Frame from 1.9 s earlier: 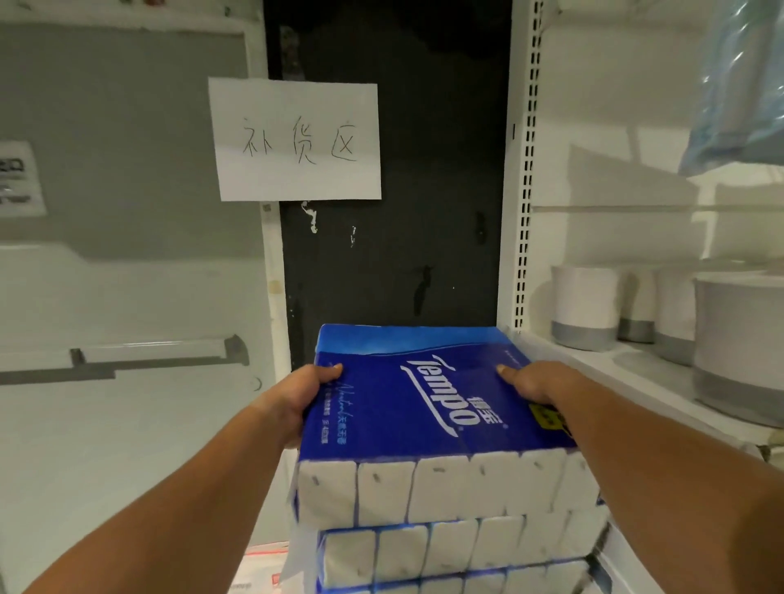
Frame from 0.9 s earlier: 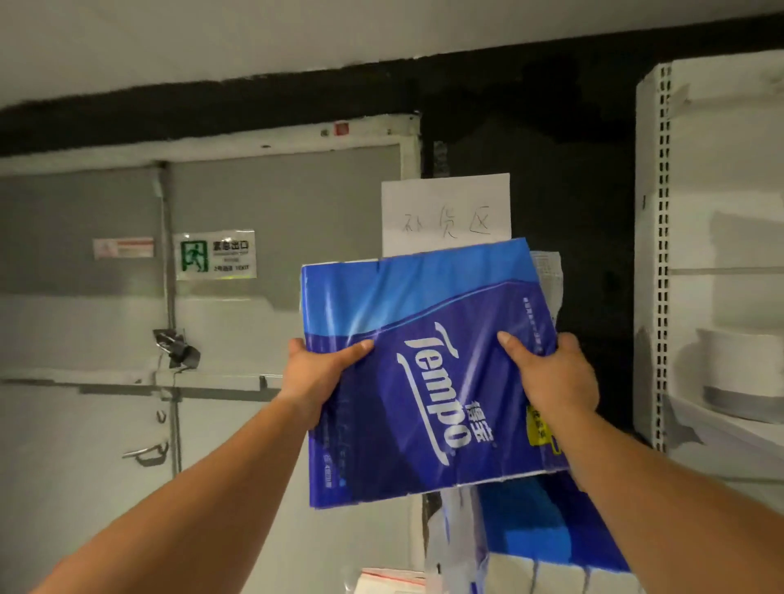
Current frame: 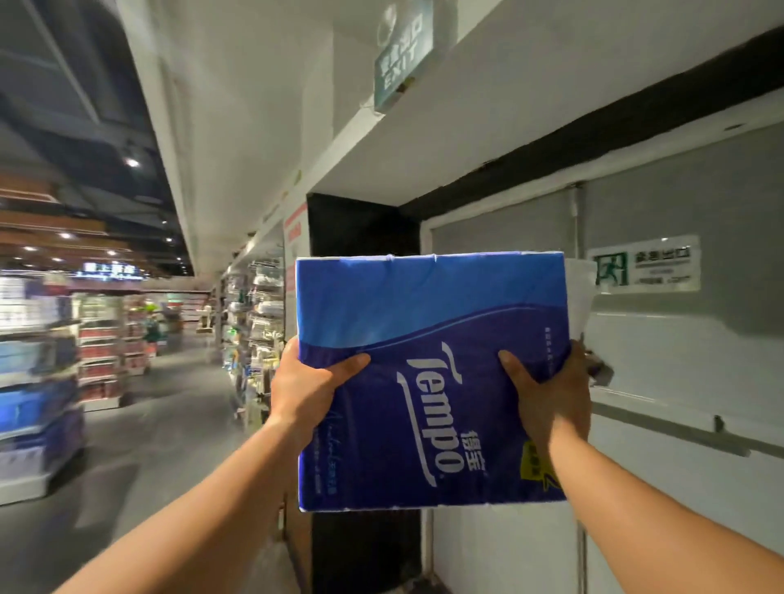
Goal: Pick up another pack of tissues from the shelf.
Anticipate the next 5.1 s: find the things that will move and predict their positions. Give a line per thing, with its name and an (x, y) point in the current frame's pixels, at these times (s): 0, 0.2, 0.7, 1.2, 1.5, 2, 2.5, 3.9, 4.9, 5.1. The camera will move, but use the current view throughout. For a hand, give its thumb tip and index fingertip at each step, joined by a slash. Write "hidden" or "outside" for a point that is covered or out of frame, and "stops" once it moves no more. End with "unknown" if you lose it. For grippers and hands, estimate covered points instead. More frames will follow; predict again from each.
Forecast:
blue Tempo tissue pack: (435, 381) (363, 371) (236, 354) (124, 355) (47, 356) outside outside outside outside outside
left hand: (366, 359)/(331, 339) (302, 351)/(269, 334) (193, 334)/(161, 322) (83, 335)/(47, 323) (11, 339)/outside outside outside outside outside outside
right hand: (503, 347)/(554, 338) (413, 344)/(451, 333) (287, 322)/(312, 315) (175, 326)/(203, 321) (109, 327)/(136, 325) outside/(25, 317) outside outside outside outside

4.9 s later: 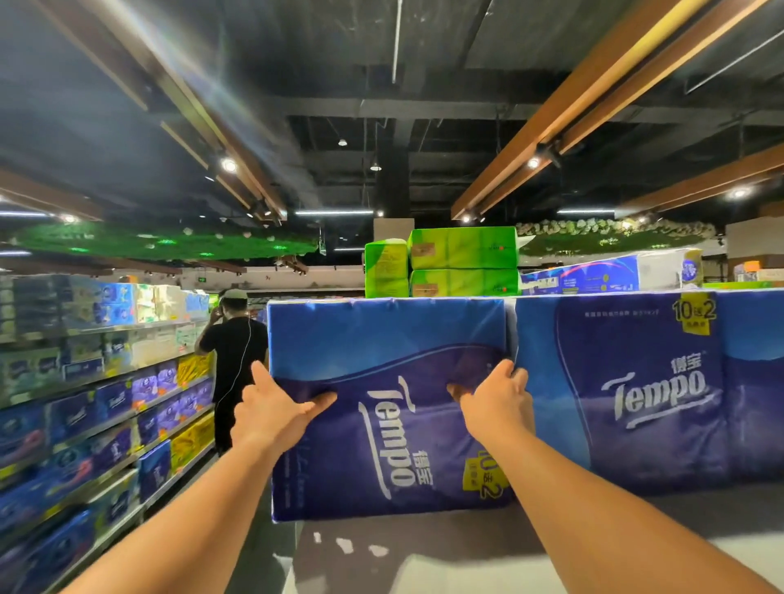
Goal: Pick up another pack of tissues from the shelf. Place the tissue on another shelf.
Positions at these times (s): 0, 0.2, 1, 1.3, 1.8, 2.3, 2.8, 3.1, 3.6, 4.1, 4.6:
blue Tempo tissue pack: (390, 407) (394, 410) outside outside hidden hidden hidden hidden hidden hidden hidden
left hand: (338, 393)/(267, 367) (346, 415)/(277, 356) unknown
right hand: (457, 383)/(506, 365) (435, 404)/(469, 382) unknown

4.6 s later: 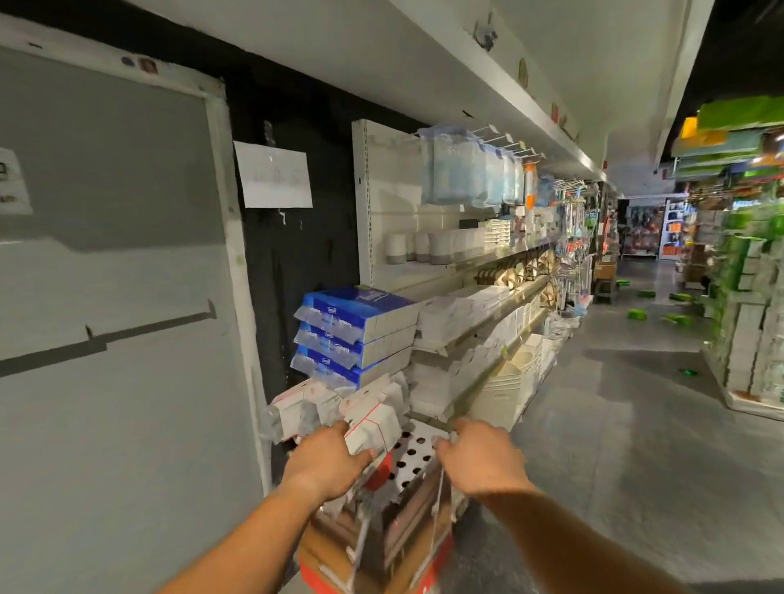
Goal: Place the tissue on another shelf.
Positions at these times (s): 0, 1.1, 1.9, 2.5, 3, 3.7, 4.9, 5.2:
blue Tempo tissue pack: (359, 311) (359, 311) (363, 316) (361, 319) (344, 290) (296, 317) hidden hidden
left hand: (376, 445)/(350, 429) (389, 294)/(370, 303) (353, 290)/(331, 312) (349, 297)/(335, 310) (344, 272)/(324, 266) (328, 301)/(286, 279) unknown
right hand: (435, 432)/(448, 426) (423, 299)/(428, 301) (380, 290)/(390, 286) (378, 292)/(379, 299) (370, 265)/(362, 271) (326, 280)/(308, 276) unknown

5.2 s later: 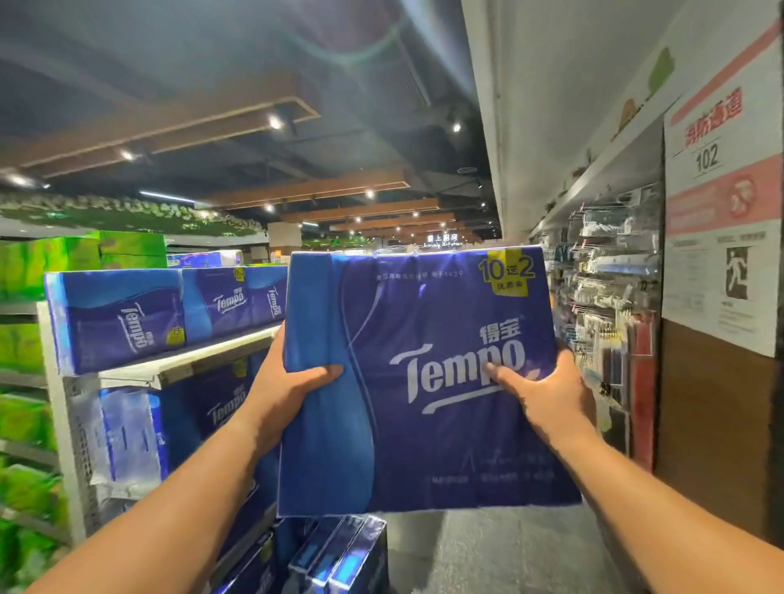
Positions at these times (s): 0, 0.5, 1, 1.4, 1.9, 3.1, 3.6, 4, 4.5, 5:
blue Tempo tissue pack: (424, 381) (421, 333) (408, 315) (399, 305) (381, 286) (320, 277) (304, 285) (288, 284) (282, 296) (284, 297)
left hand: (341, 372)/(319, 323) (380, 324)/(363, 298) (382, 311)/(367, 294) (378, 300)/(365, 285) (370, 282)/(355, 269) (310, 278)/(297, 264) (297, 285)/(280, 272) (289, 290)/(271, 274) (275, 294)/(254, 284) (279, 294)/(261, 290)
right hand: (483, 363)/(531, 357) (454, 317)/(476, 316) (432, 305)/(446, 299) (419, 296)/(429, 292) (397, 279)/(404, 275) (336, 273)/(342, 266) (316, 281)/(320, 274) (300, 289)/(302, 280) (294, 293)/(295, 285) (296, 296)/(294, 288)

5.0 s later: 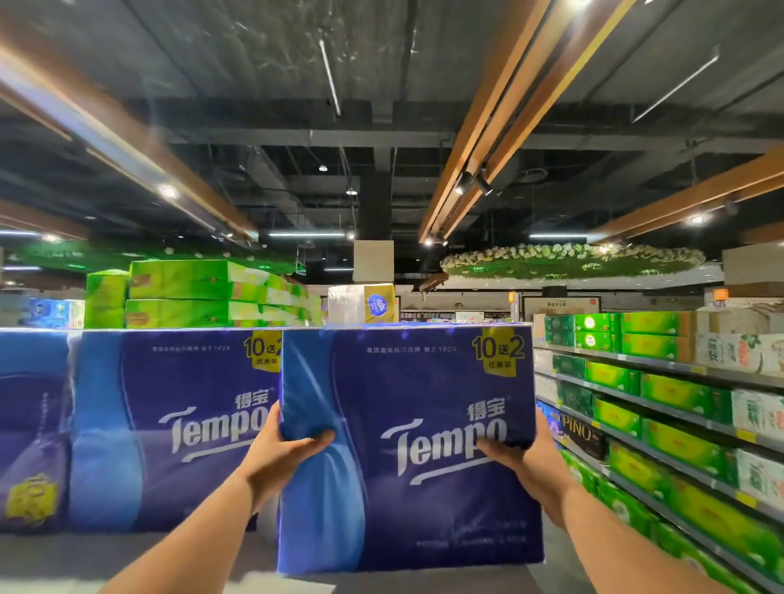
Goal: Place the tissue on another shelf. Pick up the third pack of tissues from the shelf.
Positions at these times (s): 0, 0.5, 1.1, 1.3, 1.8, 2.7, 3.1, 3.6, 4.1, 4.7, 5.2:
left hand: (342, 445)/(315, 408) (289, 539)/(249, 446) unknown
right hand: (477, 454)/(501, 412) (380, 559)/(439, 475) unknown

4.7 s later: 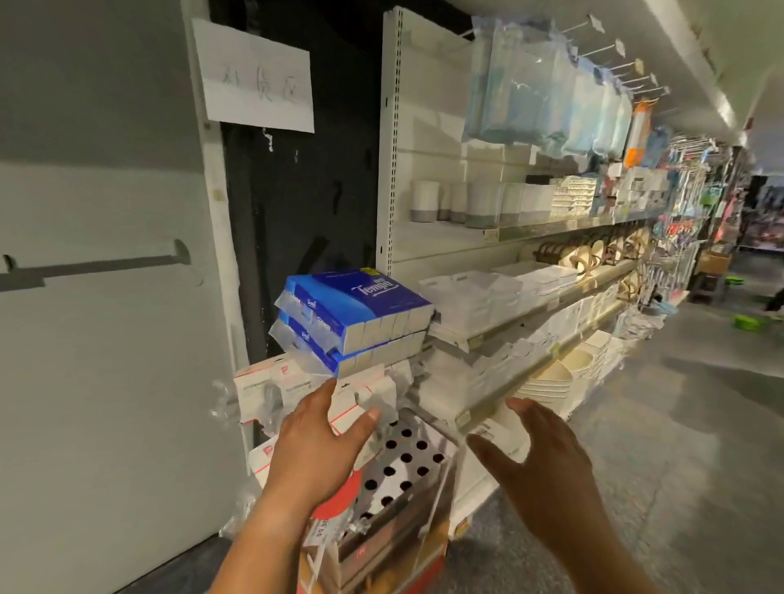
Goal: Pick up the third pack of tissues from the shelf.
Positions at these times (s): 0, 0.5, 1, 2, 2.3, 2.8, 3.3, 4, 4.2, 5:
blue Tempo tissue pack: (358, 307) (358, 307) (356, 311) (352, 327) (350, 316) (361, 254) (367, 227) (229, 301) outside hidden
left hand: (372, 401)/(336, 367) (368, 306)/(343, 299) (352, 283)/(325, 294) (348, 280)/(317, 294) (340, 277)/(313, 283) (373, 235)/(323, 209) (406, 219)/(346, 180) (359, 332)/(192, 265) unknown
right hand: (471, 431)/(506, 393) (428, 327)/(448, 314) (395, 288)/(408, 281) (382, 281)/(385, 288) (386, 269)/(386, 272) (427, 222)/(430, 215) (471, 204)/(473, 188) (405, 239)/(386, 209) (303, 254)/(281, 215) unknown

